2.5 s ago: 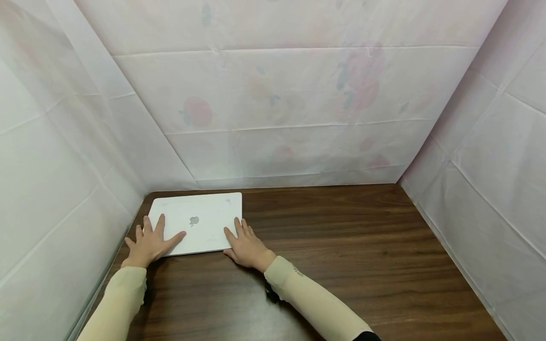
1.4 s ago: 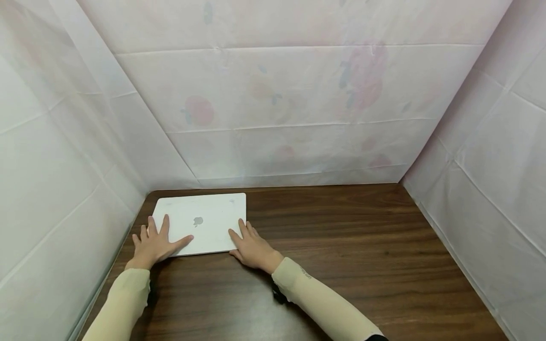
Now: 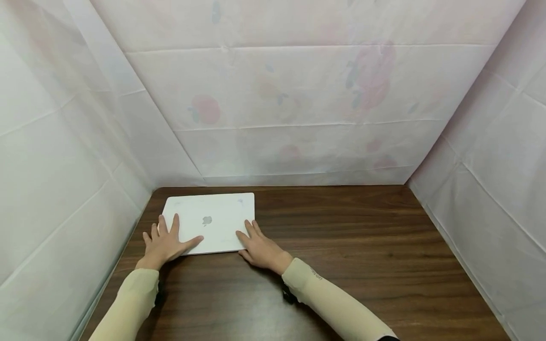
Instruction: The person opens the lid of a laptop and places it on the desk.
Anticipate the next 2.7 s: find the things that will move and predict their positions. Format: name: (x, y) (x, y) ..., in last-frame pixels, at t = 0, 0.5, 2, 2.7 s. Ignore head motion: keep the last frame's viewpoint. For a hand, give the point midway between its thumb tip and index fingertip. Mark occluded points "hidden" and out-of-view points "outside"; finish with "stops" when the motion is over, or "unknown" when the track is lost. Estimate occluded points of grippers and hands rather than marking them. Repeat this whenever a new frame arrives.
right hand: (230, 243) (232, 243) (241, 248) unknown

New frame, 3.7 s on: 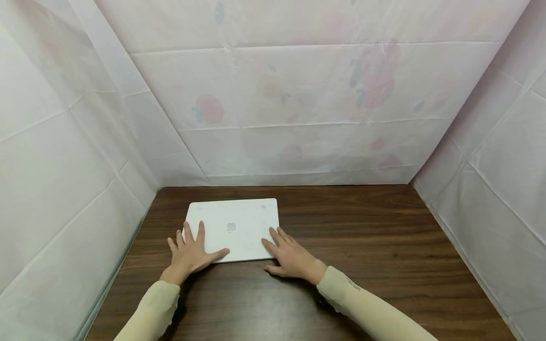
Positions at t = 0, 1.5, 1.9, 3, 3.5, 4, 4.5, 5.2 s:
white laptop: (231, 229) (238, 232) (240, 233) (248, 234) (250, 234) (252, 235) stops
right hand: (256, 254) (264, 257) (266, 258) (274, 260) unknown

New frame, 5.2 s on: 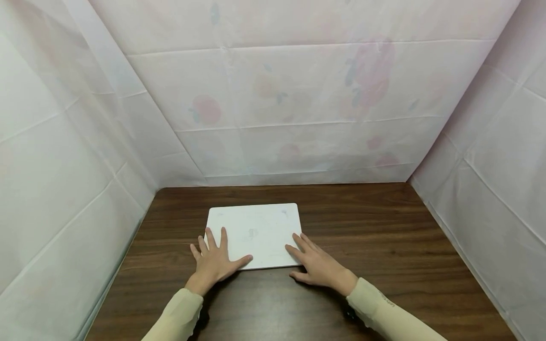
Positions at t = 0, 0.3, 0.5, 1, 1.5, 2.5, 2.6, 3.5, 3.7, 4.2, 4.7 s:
white laptop: (253, 236) (254, 236) (254, 236) (256, 236) (258, 236) (263, 236) (264, 236) (268, 236) (269, 236) (270, 236) (273, 236)

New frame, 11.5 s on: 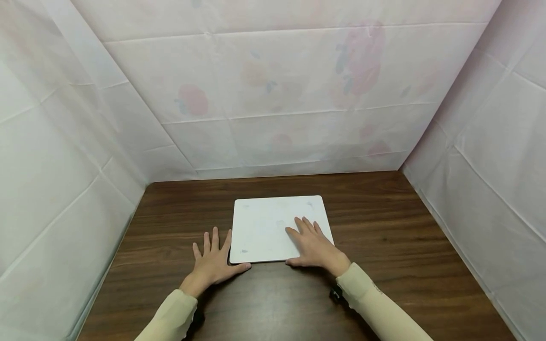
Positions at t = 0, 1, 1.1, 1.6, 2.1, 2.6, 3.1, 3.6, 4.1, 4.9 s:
right hand: (279, 246) (279, 246) (279, 246) (280, 246) (280, 246) (281, 244) (280, 243) (281, 241) (281, 239) (285, 236)

